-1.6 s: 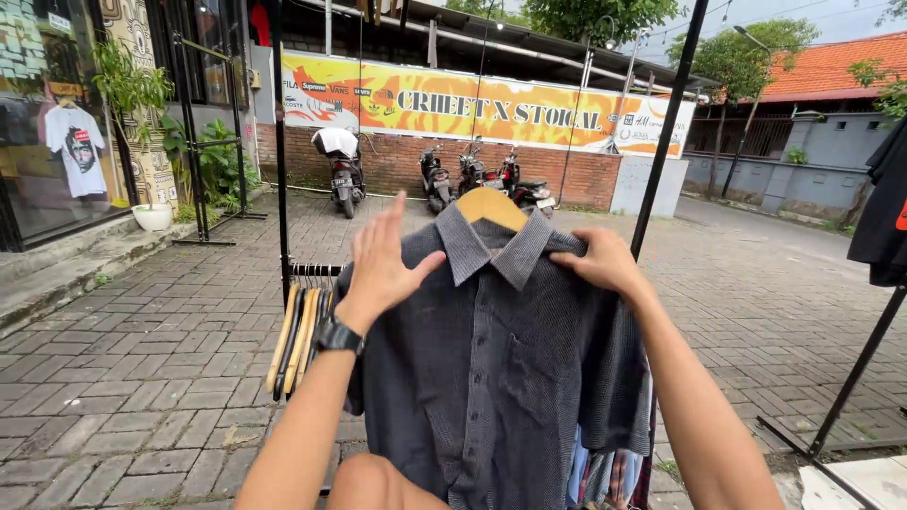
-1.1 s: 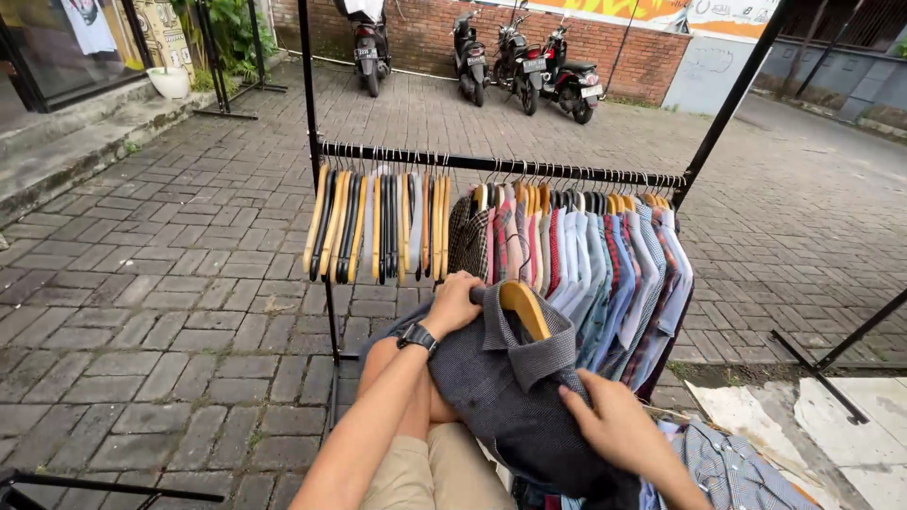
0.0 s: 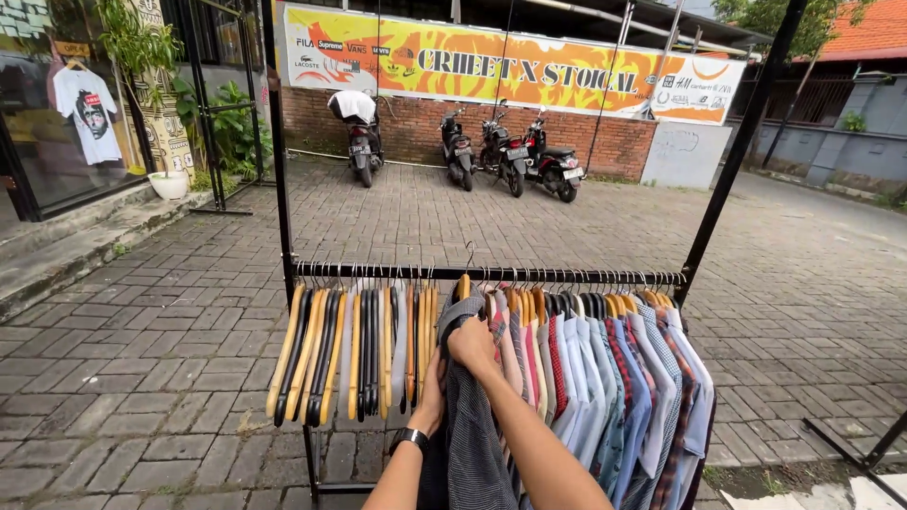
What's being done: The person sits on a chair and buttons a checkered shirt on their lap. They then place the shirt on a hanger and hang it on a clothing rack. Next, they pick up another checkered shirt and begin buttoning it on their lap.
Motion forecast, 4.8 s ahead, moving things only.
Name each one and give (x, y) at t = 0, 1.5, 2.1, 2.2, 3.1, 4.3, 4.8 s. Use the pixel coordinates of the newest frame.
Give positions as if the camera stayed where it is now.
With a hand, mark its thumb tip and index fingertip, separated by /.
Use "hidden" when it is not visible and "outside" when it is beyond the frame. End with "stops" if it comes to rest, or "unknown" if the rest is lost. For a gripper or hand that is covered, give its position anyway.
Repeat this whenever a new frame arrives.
dark gray button-up shirt: (468, 411) (440, 379) (441, 380) (441, 383) (459, 411) stops
wooden hanger: (463, 289) (459, 311) stops
left hand: (434, 350)/(445, 343) (438, 385)/(433, 384) (453, 420)/(431, 402) (450, 441)/(427, 418) (546, 499)/(555, 489) outside outside
right hand: (463, 339)/(459, 345) (436, 419)/(457, 414) (454, 403)/(463, 396) (450, 404)/(455, 381) outside outside outside

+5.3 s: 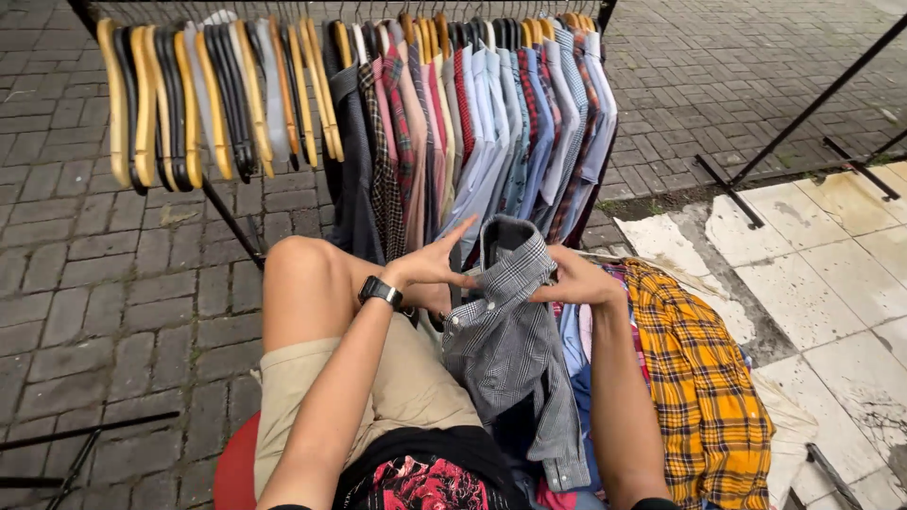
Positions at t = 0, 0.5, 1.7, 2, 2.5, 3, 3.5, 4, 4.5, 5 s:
black-and-white checkered shirt: (513, 340) (284, 270) (242, 436) (245, 443) (294, 404) (304, 400) (318, 401) (333, 400) (310, 393) (314, 389)
left hand: (492, 286)/(479, 211) (254, 235)/(246, 273) (264, 353)/(254, 350) (277, 363)/(280, 374) (335, 355)/(333, 351) (332, 354)/(328, 349) (322, 348)/(326, 347) (324, 348)/(328, 347) (299, 322)/(299, 322) (301, 368)/(283, 373)
right hand: (522, 301)/(515, 280) (417, 153)/(430, 166) (282, 353)/(284, 343) (277, 383)/(310, 379) (341, 345)/(343, 336) (345, 344)/(347, 349) (340, 351)/(338, 341) (340, 346)/(346, 352) (316, 371)/(339, 376) (333, 383)/(340, 388)

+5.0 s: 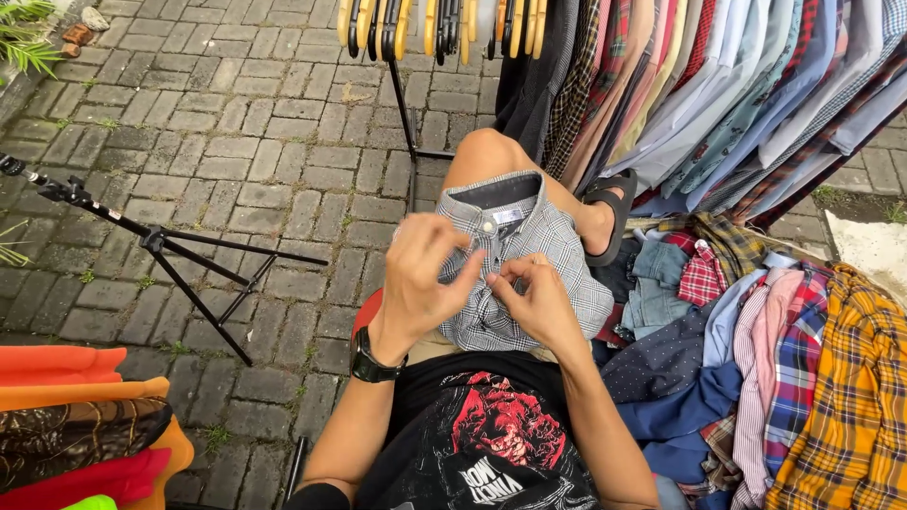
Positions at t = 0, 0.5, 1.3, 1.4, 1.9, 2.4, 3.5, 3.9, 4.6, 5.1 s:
black-and-white checkered shirt: (510, 269) (500, 264) (500, 261) (500, 261) (497, 257) (498, 254) (494, 254) (491, 250) (497, 265) (498, 256)
left hand: (483, 250)/(468, 248) (488, 265)/(486, 262) (475, 255)/(481, 254) (474, 254)/(480, 258) (439, 242)/(449, 243) (444, 249)/(449, 253) (494, 302)/(489, 310) (486, 283)/(482, 294) (460, 262)/(456, 272) (508, 294)/(505, 289)
right hand: (491, 277)/(495, 284) (494, 268)/(498, 272) (485, 276)/(492, 278) (485, 272)/(493, 276) (554, 251)/(548, 253) (493, 280)/(493, 285) (496, 292)/(494, 299) (497, 295)/(507, 308) (539, 281)/(529, 289) (535, 270)/(533, 274)

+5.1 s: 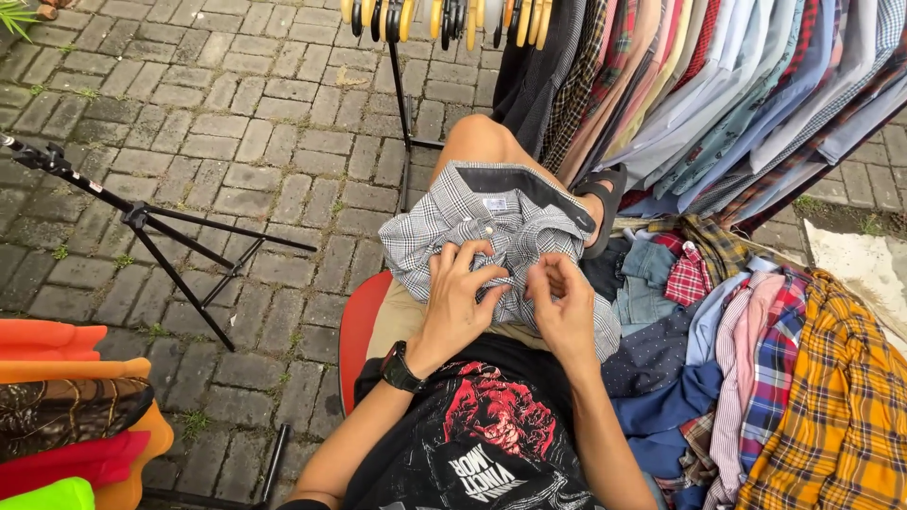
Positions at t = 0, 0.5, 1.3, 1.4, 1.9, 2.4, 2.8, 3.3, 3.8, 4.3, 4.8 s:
left hand: (507, 286)/(504, 281) (515, 290)/(512, 289) (511, 279)/(506, 276) (511, 277)/(508, 275) (508, 279)/(506, 274) (496, 276)/(499, 276) (488, 275)/(487, 277) (479, 279)/(472, 278) (519, 320)/(510, 301) (523, 326)/(516, 317) (498, 309)/(502, 293)
right hand: (535, 263)/(532, 267) (527, 284)/(529, 291) (514, 287)/(517, 292) (516, 283)/(517, 290) (515, 283)/(514, 294) (501, 307)/(528, 305) (527, 308)/(540, 306) (542, 303)/(537, 301) (516, 312)/(524, 293) (525, 314)/(529, 323) (508, 303)/(513, 309)

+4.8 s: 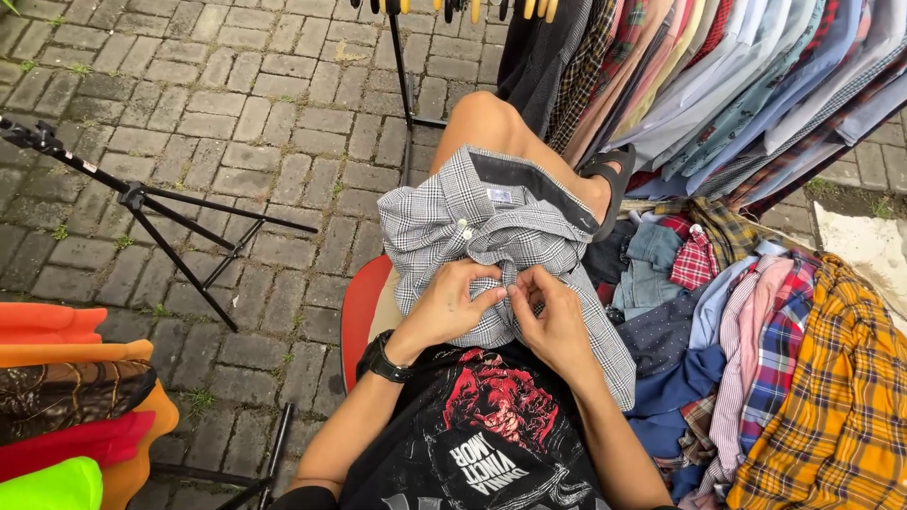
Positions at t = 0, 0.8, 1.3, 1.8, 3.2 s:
left hand: (501, 294)/(505, 278) (498, 290)/(507, 282) (545, 342)/(535, 317) (538, 334)/(530, 338) (557, 350)/(537, 323)
right hand: (511, 287)/(516, 293) (531, 302)/(554, 311) (553, 336)/(553, 337) (547, 344)/(551, 348) (562, 335)/(553, 331)

